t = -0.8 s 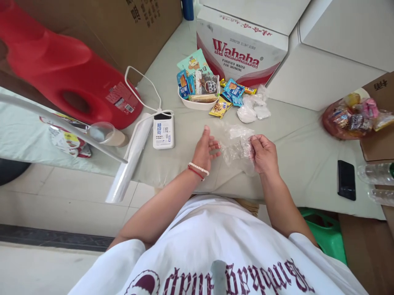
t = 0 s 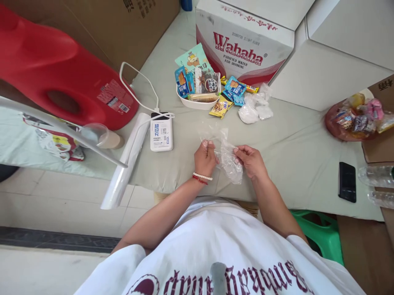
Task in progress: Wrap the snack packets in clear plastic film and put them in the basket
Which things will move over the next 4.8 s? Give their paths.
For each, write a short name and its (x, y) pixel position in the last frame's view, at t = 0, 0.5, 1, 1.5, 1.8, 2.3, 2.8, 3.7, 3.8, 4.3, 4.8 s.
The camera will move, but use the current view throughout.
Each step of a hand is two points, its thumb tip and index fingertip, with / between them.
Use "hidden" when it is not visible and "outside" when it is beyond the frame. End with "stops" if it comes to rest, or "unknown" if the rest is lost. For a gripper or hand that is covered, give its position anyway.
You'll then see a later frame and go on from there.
clear plastic film sheet: (227, 157) (219, 145) (221, 144) (219, 145) (220, 147) (217, 143) (222, 147) (236, 156) (240, 161) (239, 159) (238, 163)
yellow snack packet: (221, 107) (221, 107) (221, 107) (221, 107) (221, 107) (221, 107) (221, 107) (221, 107) (221, 107) (221, 107) (239, 120)
left hand: (214, 139)/(214, 150) (212, 136)/(211, 147) (207, 139)/(209, 148) (206, 143)/(206, 152) (208, 145)/(208, 154) (208, 145)/(206, 153) (206, 143)/(206, 152) (209, 150)/(202, 135) (213, 157)/(222, 150) (217, 160)/(216, 146) (214, 167)/(212, 142)
right hand: (230, 150)/(234, 152) (235, 148)/(235, 155) (235, 150)/(236, 159) (248, 149)/(249, 155) (228, 141)/(229, 145) (224, 137)/(227, 141) (243, 134)/(247, 139) (250, 146)/(253, 143) (252, 147)/(254, 144) (241, 113)/(230, 109) (238, 129)/(236, 116)

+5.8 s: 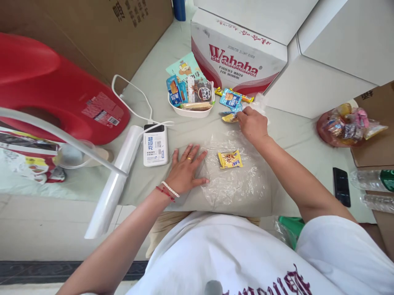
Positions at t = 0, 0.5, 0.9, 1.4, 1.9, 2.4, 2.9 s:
clear plastic film sheet: (234, 174) (230, 174) (230, 175) (234, 174) (233, 162) stops
yellow snack packet with black stripe: (230, 118) (230, 159) (228, 161) (235, 165) (235, 165) (236, 165) (232, 162)
left hand: (206, 178)/(206, 152) (205, 175)/(203, 154) (203, 176)/(209, 161) (210, 199)/(213, 191) (208, 163)/(206, 168) (231, 178)/(243, 171) (228, 168)/(234, 165)
right hand: (239, 117)/(238, 119) (238, 171)/(236, 172) (229, 168)/(223, 154) (247, 188)/(243, 165) (263, 164)/(259, 166) (230, 141)/(228, 131) (242, 166)/(235, 165)

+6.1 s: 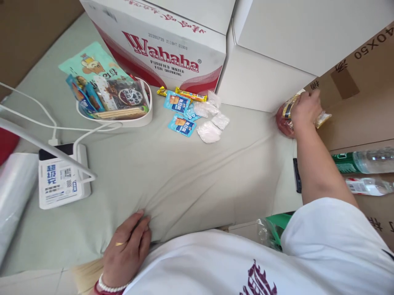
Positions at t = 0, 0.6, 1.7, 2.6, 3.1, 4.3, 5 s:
clear plastic film sheet: (213, 100) (213, 100) (211, 106) (161, 189) (166, 204) (175, 188) (190, 177)
left hand: (147, 224)/(149, 219) (146, 224)/(150, 216) (125, 242)/(132, 235) (127, 196)/(134, 193) (127, 181)/(124, 186) (138, 170)/(153, 176) (172, 161)/(173, 166)

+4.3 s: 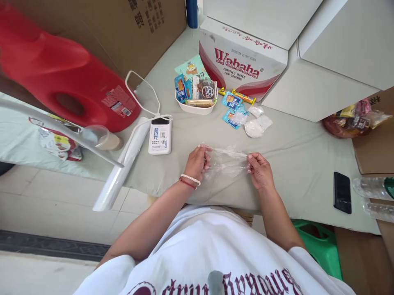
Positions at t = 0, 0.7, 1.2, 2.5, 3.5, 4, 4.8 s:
clear plastic film sheet: (227, 161) (236, 158) hidden hidden hidden hidden hidden
clear plastic film sheet: (238, 119) (238, 119) (238, 119) (233, 169) (232, 165) (231, 163) (228, 161)
left hand: (206, 141)/(211, 150) (225, 142)/(224, 147) (214, 152)/(212, 154) (218, 163)/(212, 169) (230, 161)/(226, 164) (230, 167)/(227, 173) (223, 161)/(220, 167)
right hand: (249, 155)/(249, 158) (257, 158)/(258, 162) unknown

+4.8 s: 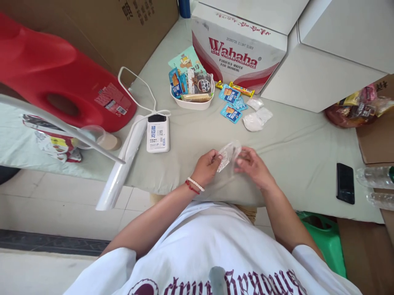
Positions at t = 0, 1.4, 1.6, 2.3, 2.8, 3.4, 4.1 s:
clear plastic film sheet: (228, 156) (233, 168) (234, 166) (239, 153) (231, 145) (229, 142) (230, 150)
left hand: (222, 156)/(219, 162) (239, 159)/(230, 165) (239, 159)/(230, 165) (226, 150)/(220, 153) (227, 148)/(220, 146) (220, 132)/(216, 145) (224, 151)/(218, 153)
right hand: (239, 158)/(242, 152) (237, 163)/(239, 165) (235, 165)/(236, 165) (252, 155)/(250, 158) (235, 147)/(236, 149) (238, 134)/(237, 141) (246, 135)/(247, 139)

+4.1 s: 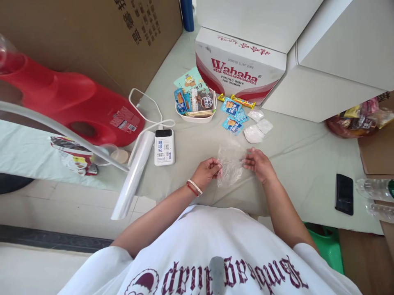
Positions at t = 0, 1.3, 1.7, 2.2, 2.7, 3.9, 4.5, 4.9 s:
clear plastic film sheet: (231, 164) (233, 161) (234, 164) (235, 166) (230, 162) (230, 171) (226, 172) (224, 171)
left hand: (225, 165)/(220, 166) (231, 178)/(231, 182) (229, 186)/(234, 177) (233, 170)/(231, 173) (214, 165)/(214, 167) (222, 166)/(219, 168) (204, 152)/(207, 162) (207, 160)/(214, 160)
right hand: (246, 149)/(247, 151) (240, 184)/(240, 188) (242, 185)/(243, 189) (246, 187)/(247, 192) (246, 160)/(245, 165) (237, 161)/(236, 160) (247, 166)/(247, 169) (239, 155)/(238, 157)

